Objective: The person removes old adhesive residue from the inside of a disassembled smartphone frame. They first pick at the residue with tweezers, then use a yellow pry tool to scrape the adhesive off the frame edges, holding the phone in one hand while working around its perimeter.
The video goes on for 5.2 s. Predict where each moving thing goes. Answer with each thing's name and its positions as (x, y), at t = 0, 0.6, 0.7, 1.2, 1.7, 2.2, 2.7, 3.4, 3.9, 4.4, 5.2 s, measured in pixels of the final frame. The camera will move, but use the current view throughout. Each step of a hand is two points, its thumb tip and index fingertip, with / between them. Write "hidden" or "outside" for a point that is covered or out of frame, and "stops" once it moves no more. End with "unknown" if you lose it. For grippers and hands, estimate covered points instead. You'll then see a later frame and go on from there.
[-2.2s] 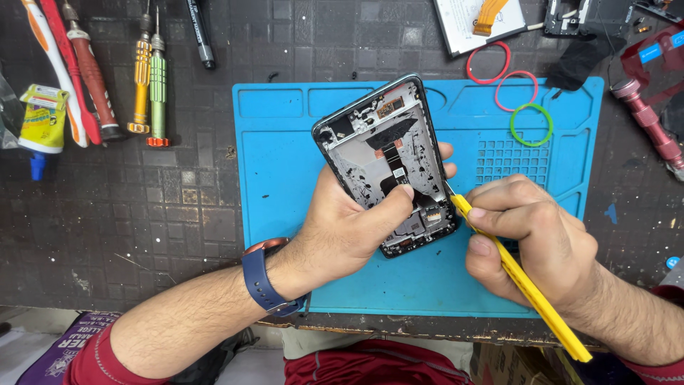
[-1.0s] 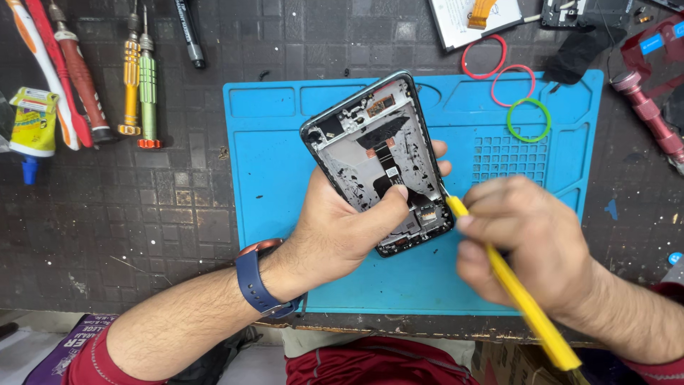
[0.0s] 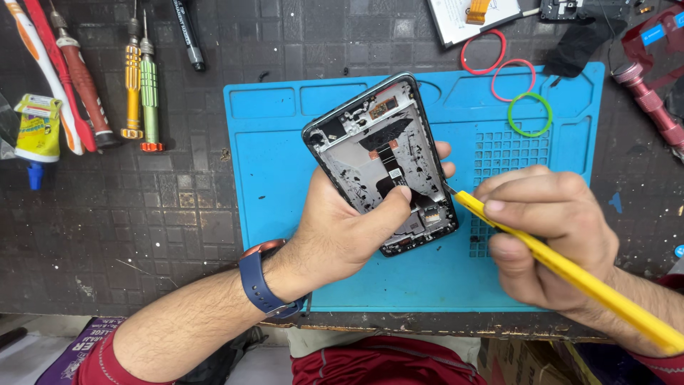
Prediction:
disassembled smartphone frame: (382, 164) (376, 147) (371, 144) (384, 172) (385, 165) (387, 164) (420, 197) (410, 208) (416, 221) stops
yellow-handled blade pry tool: (566, 269) (541, 296) (561, 303) (508, 259) (501, 237) (524, 204) (572, 182) (515, 192) (605, 198) (576, 224) (570, 210)
left hand: (403, 188)/(426, 140) (397, 176)/(417, 123) (393, 168)/(410, 112) (407, 198)/(424, 149) (409, 191)/(427, 134) (414, 194)/(425, 137) (418, 202)/(418, 140) (437, 198)/(422, 174) (433, 197)/(427, 191) (419, 193)/(425, 175) (415, 199)/(426, 176)
right hand: (496, 235)/(507, 204) (503, 258)/(525, 217) (500, 274)/(523, 245) (451, 220)/(491, 191) (467, 197)/(492, 187) (474, 191)/(492, 178) (499, 183)/(497, 170) (467, 192)/(474, 174) (604, 223)/(560, 163) (507, 218)/(515, 184) (505, 207)/(508, 175)

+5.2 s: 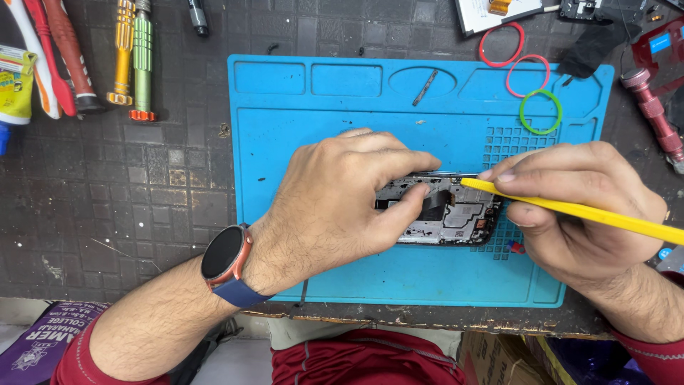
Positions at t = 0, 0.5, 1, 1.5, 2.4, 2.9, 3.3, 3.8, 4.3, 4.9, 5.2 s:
disassembled smartphone frame: (415, 209) (416, 210) (414, 214) (412, 213) (414, 214) (414, 213) (424, 215) (435, 229) (435, 221) (426, 216) (428, 217)
yellow-handled blade pry tool: (572, 209) (569, 214) (559, 223) (559, 234) (527, 286) (559, 241) (523, 290) (557, 298) (569, 290) (569, 240) (568, 244)
left hand: (417, 192)/(428, 169) (420, 196)/(434, 171) (422, 201)/(436, 176) (423, 199)/(435, 174) (422, 197)/(434, 177) (421, 199)/(430, 175) (415, 198)/(431, 178) (438, 234)/(455, 219) (429, 208)/(449, 202) (429, 195)/(445, 184) (429, 195)/(448, 183)
right hand: (509, 202)/(512, 172) (513, 208)/(516, 176) (491, 205)/(502, 180) (481, 210)/(493, 194) (464, 235)/(471, 217) (473, 209)/(492, 187) (472, 250)/(480, 225) (478, 239)/(510, 224) (470, 209)/(494, 193) (478, 198)/(484, 178) (482, 196)/(484, 175)

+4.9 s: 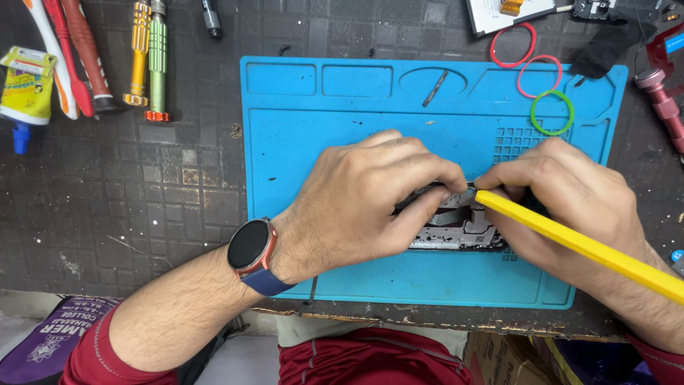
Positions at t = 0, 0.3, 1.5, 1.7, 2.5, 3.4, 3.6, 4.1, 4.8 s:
yellow-handled blade pry tool: (579, 242) (578, 246) (581, 232) (582, 232) (583, 259) (583, 271) (584, 257) (581, 232) (582, 279)
left hand: (437, 195)/(454, 185) (438, 196)/(457, 184) (433, 202)/(456, 197) (441, 200)/(454, 187) (438, 206)/(452, 190) (438, 205)/(453, 189) (425, 206)/(450, 188) stops
right hand: (487, 198)/(493, 179) (490, 197)/(493, 176) (492, 218)/(499, 194) (497, 219)/(506, 199) (494, 229)/(515, 214) (489, 228)/(517, 219) (490, 225)/(520, 210) (492, 209)/(511, 195) (489, 232)/(504, 223)

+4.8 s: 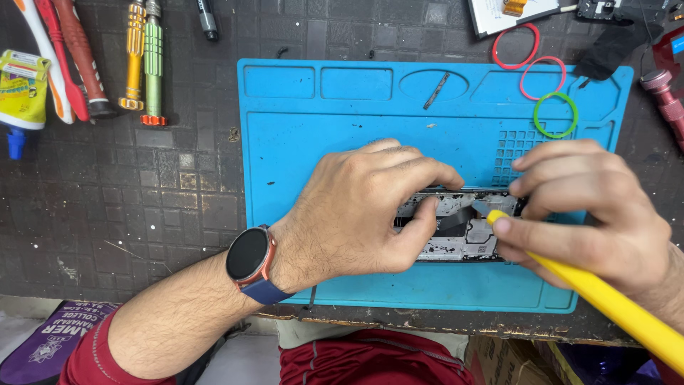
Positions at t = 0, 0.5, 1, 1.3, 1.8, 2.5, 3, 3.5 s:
disassembled smartphone frame: (432, 225) (432, 224) (432, 224) (430, 223) (421, 211) (419, 208) stops
yellow-handled blade pry tool: (586, 283) (498, 237) (510, 257) (585, 222) (637, 188) (536, 242) (649, 119) (612, 70)
thin black flex cable strip: hidden hidden hidden hidden hidden hidden (460, 147) (448, 136)
left hand: (425, 205)/(448, 189) (425, 205)/(448, 187) (426, 205)/(450, 186) (426, 203)/(448, 187) (409, 185)/(433, 172) (453, 217)/(443, 188) (427, 159)/(426, 148) (418, 144)/(416, 136)
right hand: (491, 235)/(506, 227) (482, 211)/(489, 177) (477, 206)/(497, 190) (529, 164)/(549, 151) (572, 136)/(599, 128) (490, 196)/(506, 182) (611, 128)/(644, 97) (648, 121)/(683, 60)

